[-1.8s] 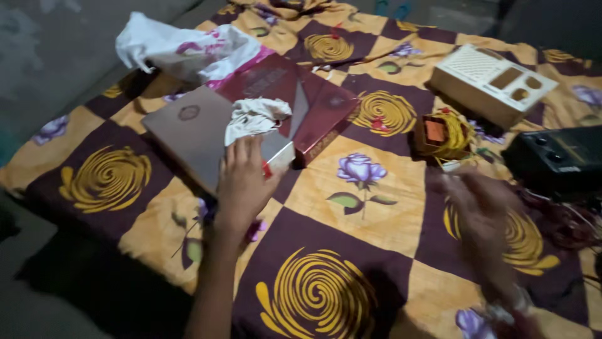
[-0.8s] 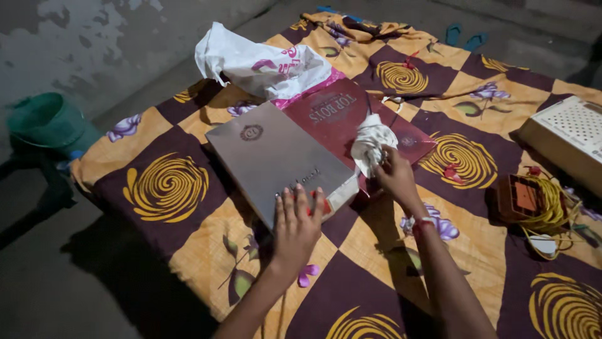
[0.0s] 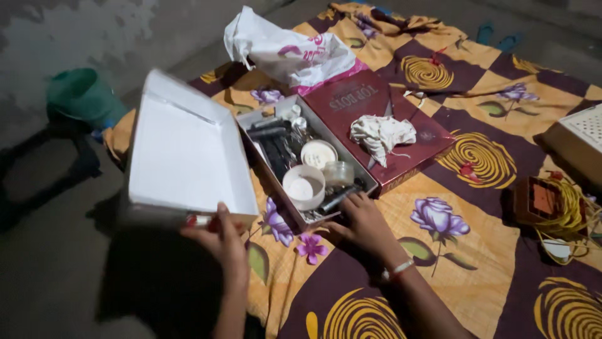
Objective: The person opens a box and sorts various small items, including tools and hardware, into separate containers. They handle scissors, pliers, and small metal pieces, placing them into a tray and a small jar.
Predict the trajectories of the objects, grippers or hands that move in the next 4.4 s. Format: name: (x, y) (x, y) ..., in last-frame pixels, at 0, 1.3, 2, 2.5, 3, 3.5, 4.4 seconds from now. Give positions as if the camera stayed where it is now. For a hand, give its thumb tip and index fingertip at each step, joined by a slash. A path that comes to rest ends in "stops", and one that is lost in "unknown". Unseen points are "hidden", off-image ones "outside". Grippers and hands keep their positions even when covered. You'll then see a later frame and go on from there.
grey box lid with white interior: (190, 155) (244, 159) stops
cardboard box base: (306, 162) (422, 241) stops
small clear jar: (339, 173) (467, 261) (564, 317) (583, 335) stops
small white round cap: (319, 154) (435, 235) (457, 224) outside outside outside outside
wide flat white round lid: hidden (433, 231) (456, 225) outside outside outside outside
left hand: (222, 206)/(186, 216) (411, 252)/(421, 209) (452, 226)/(446, 203) outside/(590, 308) outside outside outside
right hand: (326, 225)/(340, 209) (477, 285)/(480, 245) outside/(589, 315) outside outside outside outside

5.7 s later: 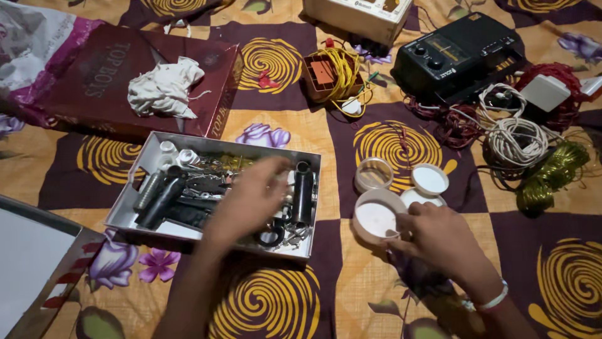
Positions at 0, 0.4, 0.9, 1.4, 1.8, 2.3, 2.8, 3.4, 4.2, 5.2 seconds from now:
grey box lid with white interior: (36, 264) (36, 264) (36, 264) (36, 264) (36, 264) (36, 264) (36, 264) (36, 264) outside (15, 253)
cardboard box base: (216, 198) (216, 198) (216, 198) (216, 198) (216, 198) (216, 198) (234, 201) (229, 191) (252, 183) (252, 183)
round translucent white tub: (380, 217) (398, 209) (367, 223) stops
black tubes: (162, 200) (171, 202) (171, 192) (169, 182) (158, 190) (227, 187) (223, 186) (218, 197) (205, 219) (200, 209)
left hand: (286, 177)/(285, 166) (160, 179)/(146, 170) (170, 197)/(150, 164) (166, 195)/(153, 168) (160, 174)/(148, 138) (196, 178)/(168, 139) (122, 202)/(116, 191) (155, 217)/(142, 203) (65, 264)/(23, 272) (141, 213)/(132, 195)
right hand: (390, 244)/(402, 228) (402, 235)/(410, 204) (293, 215)/(297, 191) (297, 205)/(305, 180) (173, 226)/(179, 172) (210, 208)/(210, 192) (224, 219)/(211, 199) (207, 215)/(205, 189) (197, 232)/(192, 217) (204, 224)/(200, 201)

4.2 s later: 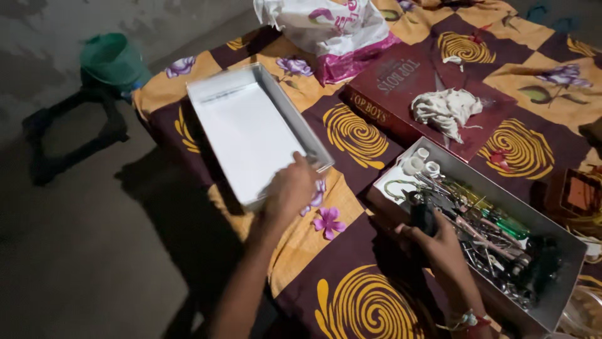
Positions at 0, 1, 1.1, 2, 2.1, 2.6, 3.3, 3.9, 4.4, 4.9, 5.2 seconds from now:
grey box lid with white interior: (257, 135) (297, 143) stops
black tubes: (422, 224) (431, 214) (425, 216) (299, 124) (294, 113) (287, 112) (249, 114) (240, 109) (260, 114) stops
glossy black pipe piece: (543, 266) (543, 266) (543, 266) (543, 266) (543, 266) (543, 266) (543, 266) (543, 266) (543, 266) (597, 244) (583, 243)
left hand: (321, 175)/(295, 160) (393, 184)/(390, 168) (430, 208)/(405, 188) (308, 114)/(308, 107) (298, 112)/(296, 103) (283, 125)/(282, 106) (255, 115)/(252, 108) (257, 118)/(250, 110) (432, 224)/(452, 209) (480, 230)/(477, 209) (517, 242)/(506, 228)
right hand: (411, 228)/(411, 214) (424, 227)/(428, 209) (417, 228)/(428, 203) (413, 224)/(410, 210) (413, 223)/(409, 209) (414, 222)/(408, 211) (418, 222)/(413, 213) (452, 225)/(457, 217) (469, 253)/(488, 234) (535, 244)/(553, 245) (520, 244)/(578, 236)

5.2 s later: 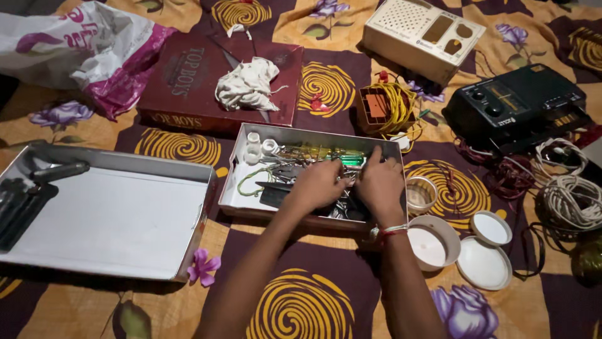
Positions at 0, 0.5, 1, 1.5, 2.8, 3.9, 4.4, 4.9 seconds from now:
glossy black pipe piece: (376, 163) (371, 165) (361, 184) (352, 165) (11, 228) (13, 218) stops
flat black rectangular case: (277, 197) (277, 197) (277, 197) (277, 197) (277, 197) (277, 197) (294, 202) (294, 210)
large black scissors: (284, 195) (284, 195) (284, 195) (284, 195) (284, 195) (313, 196) (339, 201) (341, 203)
left hand: (347, 182)/(336, 175) (348, 191)/(343, 179) (347, 189)/(340, 174) (359, 185)/(354, 169) (34, 218)/(8, 196) (271, 212)/(270, 170) (279, 206)/(275, 187) (262, 216)/(275, 198)
right hand: (354, 178)/(381, 150) (360, 170)/(375, 154) (364, 166)/(371, 161) (367, 151)/(370, 147) (322, 191)/(324, 175) (320, 206)/(322, 180) (349, 199)/(351, 182) (348, 207)/(352, 187)

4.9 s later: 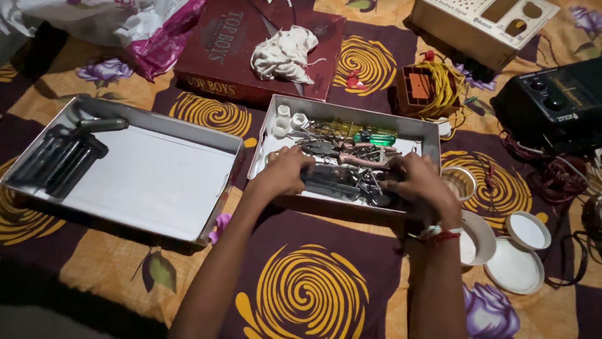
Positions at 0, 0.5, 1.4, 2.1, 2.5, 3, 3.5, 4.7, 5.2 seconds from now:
flat black rectangular case: (329, 183) (298, 147) (178, 109) (30, 180) (68, 169) (110, 153) (84, 162) (101, 166) (101, 166)
large black scissors: (376, 183) (379, 157) (312, 132) (164, 184) (169, 197) stops
left hand: (294, 187)/(308, 170) (292, 140)/(294, 133) (204, 117)/(181, 103) (33, 148)/(35, 164) (52, 142)/(65, 150) (113, 151)/(99, 137) (84, 169)/(82, 158) (332, 160)/(333, 125) (336, 165)/(334, 132)
right hand: (382, 187)/(389, 167) (398, 153)/(402, 150) (355, 147)/(350, 144) (178, 178)/(169, 170) (187, 201)/(170, 190) (189, 201)/(174, 195) (278, 173)/(268, 149) (376, 168)/(376, 148) (377, 166)/(380, 134)

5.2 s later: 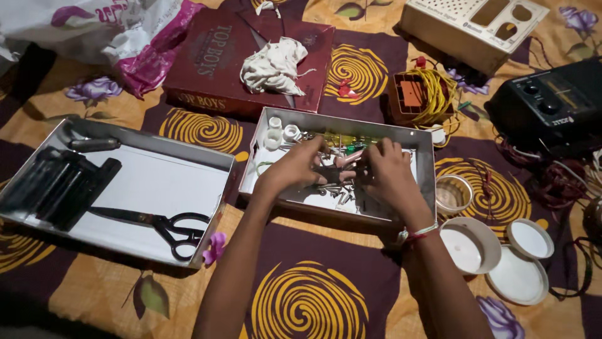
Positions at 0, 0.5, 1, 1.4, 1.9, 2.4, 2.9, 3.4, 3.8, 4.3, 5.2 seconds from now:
large black scissors: (158, 224) (158, 224) (158, 224) (158, 224) (158, 224) (158, 224) (158, 224) (158, 224) (148, 216) (143, 224) (120, 238)
pink-handled pliers: (344, 168) (339, 149) (413, 100) (377, 115) (207, 144) (114, 188) (183, 174) (170, 171) stops
green-handled screwdriver: (357, 147) (357, 147) (357, 147) (357, 147) (357, 147) (357, 147) (357, 147) (357, 147) hidden hidden (347, 164)
left hand: (325, 183)/(322, 150) (326, 143)/(321, 122) (356, 146)/(360, 140) (379, 158)/(372, 121) (220, 169)/(215, 144) (122, 184)/(93, 181) (172, 152)/(173, 151) (185, 178)/(166, 157) (171, 198)/(157, 172) (161, 201)/(155, 189) (258, 165)/(250, 152)
right hand: (367, 183)/(368, 151) (361, 161)/(369, 159) (416, 129)/(397, 145) (384, 139)/(375, 140) (305, 208)/(296, 175) (343, 181)/(337, 162) (347, 179)/(339, 167) (348, 180)/(346, 161) (330, 151)/(333, 140) (316, 161)/(327, 152) (330, 151)/(339, 145)

